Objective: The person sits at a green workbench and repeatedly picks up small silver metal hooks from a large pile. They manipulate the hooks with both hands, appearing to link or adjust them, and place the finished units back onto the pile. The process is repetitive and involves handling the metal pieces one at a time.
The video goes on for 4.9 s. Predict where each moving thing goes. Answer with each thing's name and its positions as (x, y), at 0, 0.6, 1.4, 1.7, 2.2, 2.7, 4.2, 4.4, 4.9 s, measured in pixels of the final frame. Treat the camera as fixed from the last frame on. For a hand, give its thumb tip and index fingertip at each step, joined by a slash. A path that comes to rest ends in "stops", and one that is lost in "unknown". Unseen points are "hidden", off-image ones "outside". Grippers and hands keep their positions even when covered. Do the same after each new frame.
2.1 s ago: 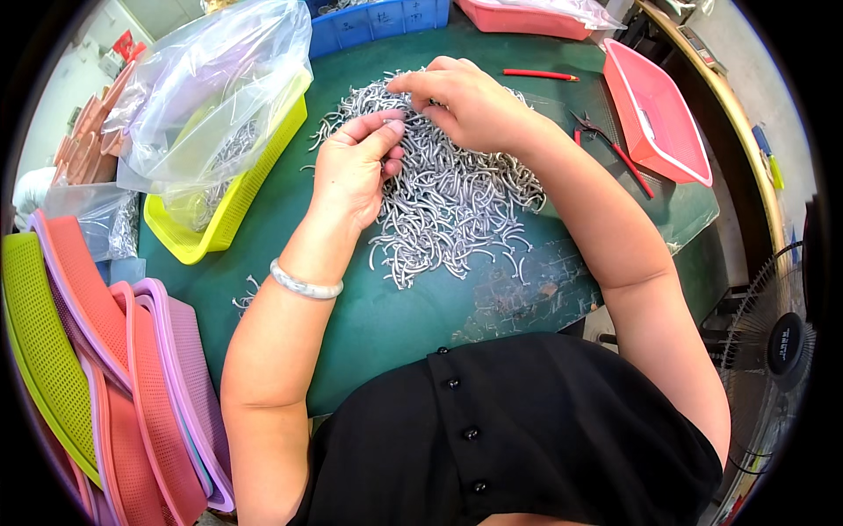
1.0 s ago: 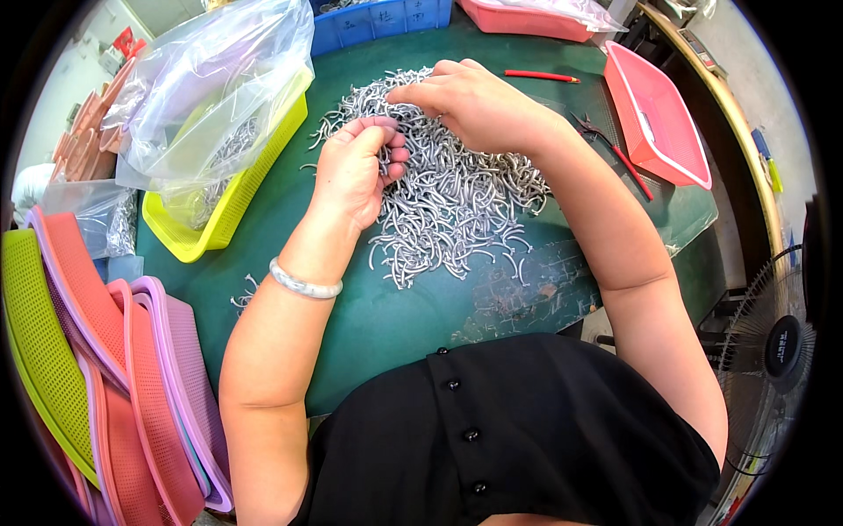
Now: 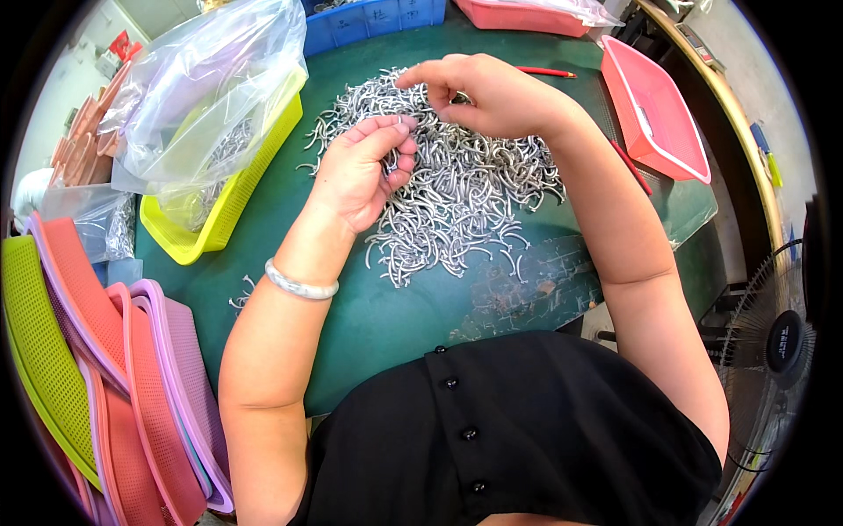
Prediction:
left hand: (403, 127)/(412, 125) (416, 133)/(421, 134) (416, 134)/(423, 139) (410, 133)/(421, 137) (393, 122)/(402, 124) (412, 127)/(418, 132) (289, 263)/(288, 273) (160, 78)/(181, 79) (211, 3)/outside
right hand: (451, 111)/(401, 83) (445, 114)/(394, 77) (439, 116)/(401, 92) (437, 116)/(399, 91) (445, 101)/(399, 72) (432, 105)/(389, 72) (439, 109)/(402, 101) (447, 102)/(411, 89) (443, 92)/(408, 58)

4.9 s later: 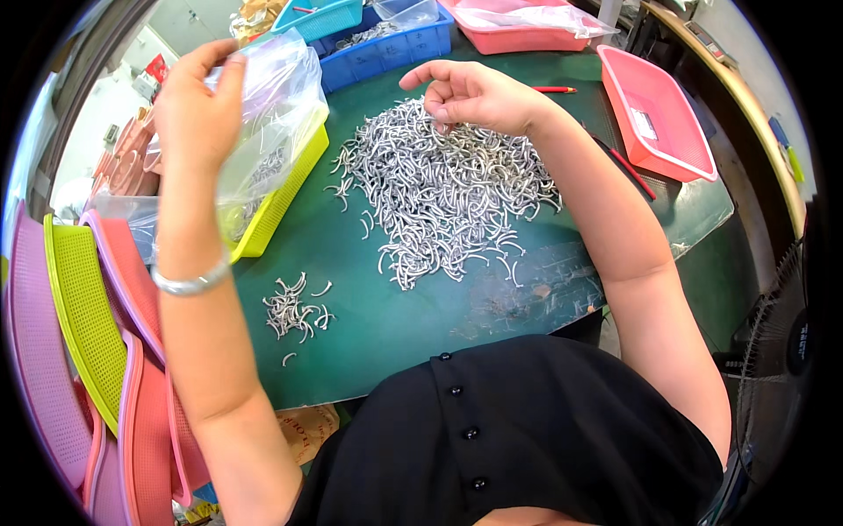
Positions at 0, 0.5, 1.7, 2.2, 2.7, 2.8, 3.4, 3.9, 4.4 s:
bunch of small silver metal hooks: hidden (420, 126) (405, 166) (406, 173) stops
left hand: (238, 58)/(238, 49) (415, 123)/(419, 112) (406, 152)/(411, 147) (413, 154)/(417, 152) (417, 148)/(422, 148) stops
right hand: (437, 119)/(406, 91) (423, 116)/(390, 94) (443, 137)/(408, 111) (445, 128)/(413, 104) (437, 143)/(406, 106) (444, 133)/(416, 98) (449, 131)/(420, 103) (439, 140)/(410, 106) (458, 127)/(433, 103)

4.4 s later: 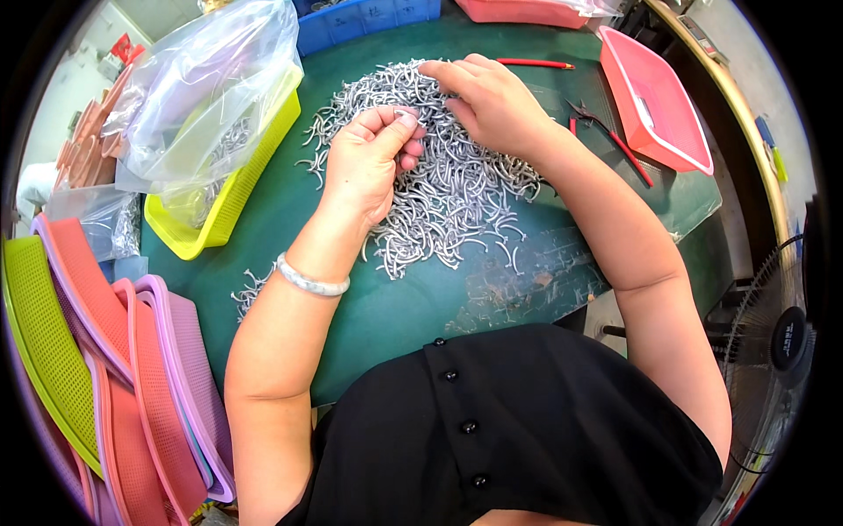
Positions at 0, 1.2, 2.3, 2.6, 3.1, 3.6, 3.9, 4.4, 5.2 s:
bunch of small silver metal hooks: (400, 145) (404, 134) (403, 158) (405, 161) (404, 158) (413, 158) (404, 154) (401, 149) (396, 153)
left hand: (410, 115)/(415, 114) (409, 120)/(412, 115) (420, 123)/(432, 127) (425, 126)/(433, 127) (420, 132)/(422, 125) (428, 125)/(432, 128) (417, 117)/(416, 117) (411, 116)/(405, 114) (403, 123)/(405, 116)
right hand: (455, 96)/(428, 68) (459, 90)/(429, 51) (463, 108)/(432, 78) (459, 104)/(428, 80) (453, 102)/(425, 65) (438, 114)/(411, 68) (439, 119)/(408, 64) (442, 121)/(411, 69) (451, 103)/(426, 62)

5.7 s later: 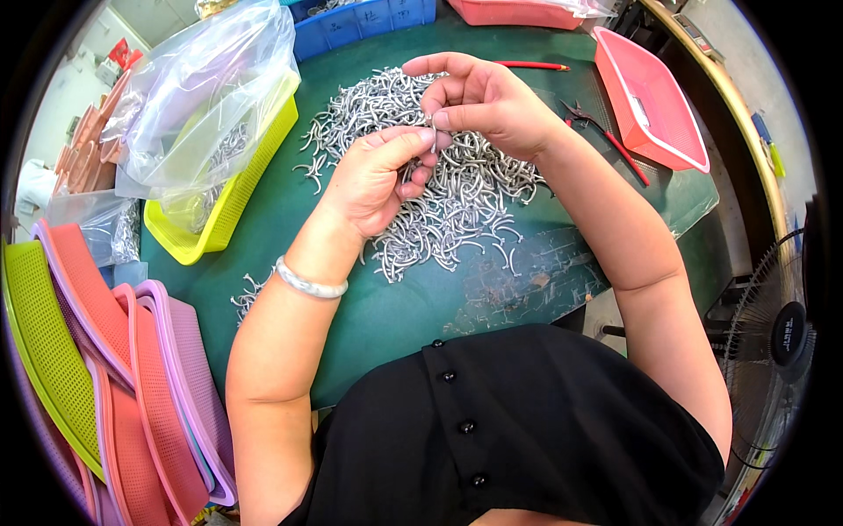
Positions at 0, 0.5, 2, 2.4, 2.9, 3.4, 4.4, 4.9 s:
left hand: (426, 132)/(440, 141) (426, 136)/(440, 137) (400, 155)/(396, 146) (298, 263)/(298, 254) (432, 135)/(433, 142) (428, 143)/(427, 125) (427, 136)/(432, 131) (422, 136)/(426, 132)
right hand: (440, 120)/(409, 76) (458, 117)/(422, 92) (450, 100)/(430, 70) (468, 112)/(432, 81) (466, 113)/(433, 70) (449, 129)/(424, 82) (457, 130)/(420, 95) (458, 129)/(417, 106)

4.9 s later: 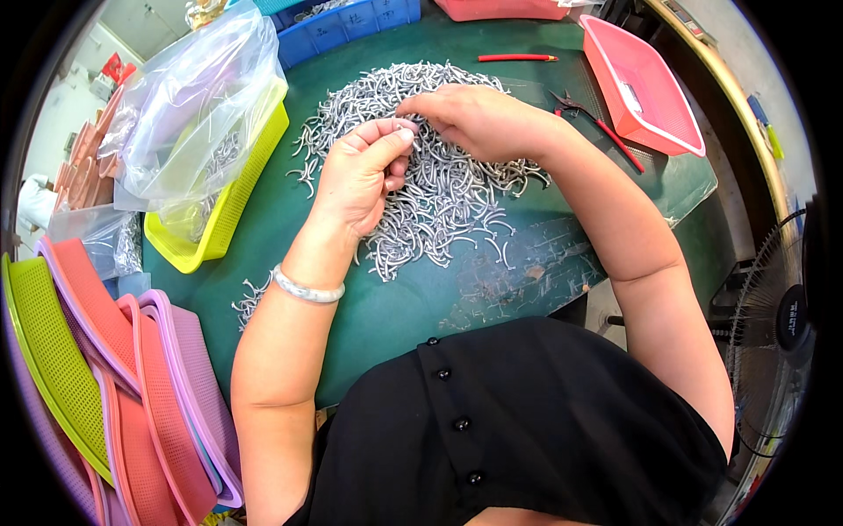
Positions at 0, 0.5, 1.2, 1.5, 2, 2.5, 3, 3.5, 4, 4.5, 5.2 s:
left hand: (408, 135)/(412, 130) (412, 130)/(415, 131) (408, 128)/(406, 120) (409, 129)/(407, 121) (379, 130)/(381, 126) (401, 129)/(400, 127) (416, 132)/(427, 130) (409, 131)/(422, 133) (398, 133)/(400, 134) (408, 133)/(415, 131) (413, 136)/(424, 139)
right hand: (445, 125)/(403, 106) (432, 126)/(385, 70) (450, 116)/(410, 88) (446, 121)/(408, 102) (447, 115)/(410, 96) (445, 115)/(405, 82) (428, 114)/(401, 74) (435, 114)/(409, 77) (442, 118)/(407, 92) (431, 112)/(401, 72) (443, 123)/(412, 100)

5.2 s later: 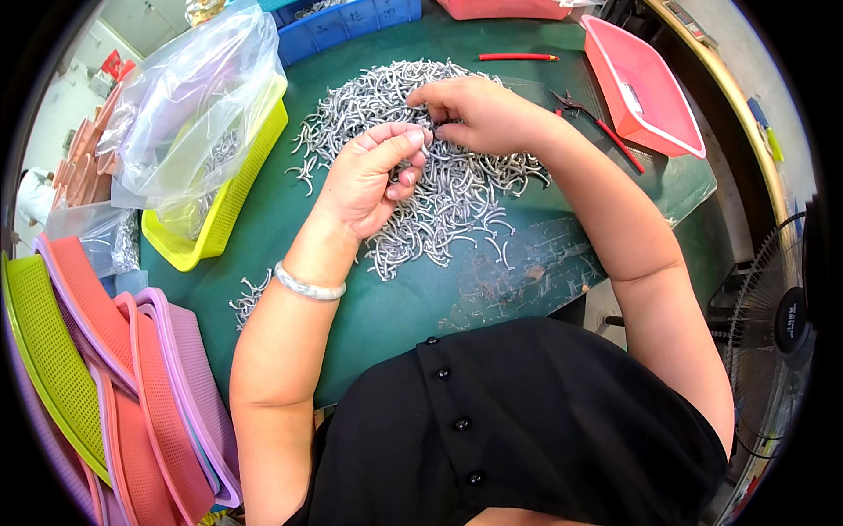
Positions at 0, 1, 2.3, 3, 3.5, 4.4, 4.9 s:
bunch of small silver metal hooks: (398, 170) (400, 171) (397, 169) (362, 148) (172, 63) hidden hidden
left hand: (413, 135)/(424, 137) (416, 135)/(424, 133) (413, 134)/(415, 139) (383, 104)/(384, 111) (190, 10)/(194, 16) (392, 102)/(397, 98) (400, 133)/(408, 134)
right hand: (443, 122)/(413, 98) (434, 122)/(400, 78) (433, 106)/(409, 75) (441, 101)/(419, 83) (448, 101)/(424, 86) (428, 114)/(403, 85) (435, 105)/(407, 63)

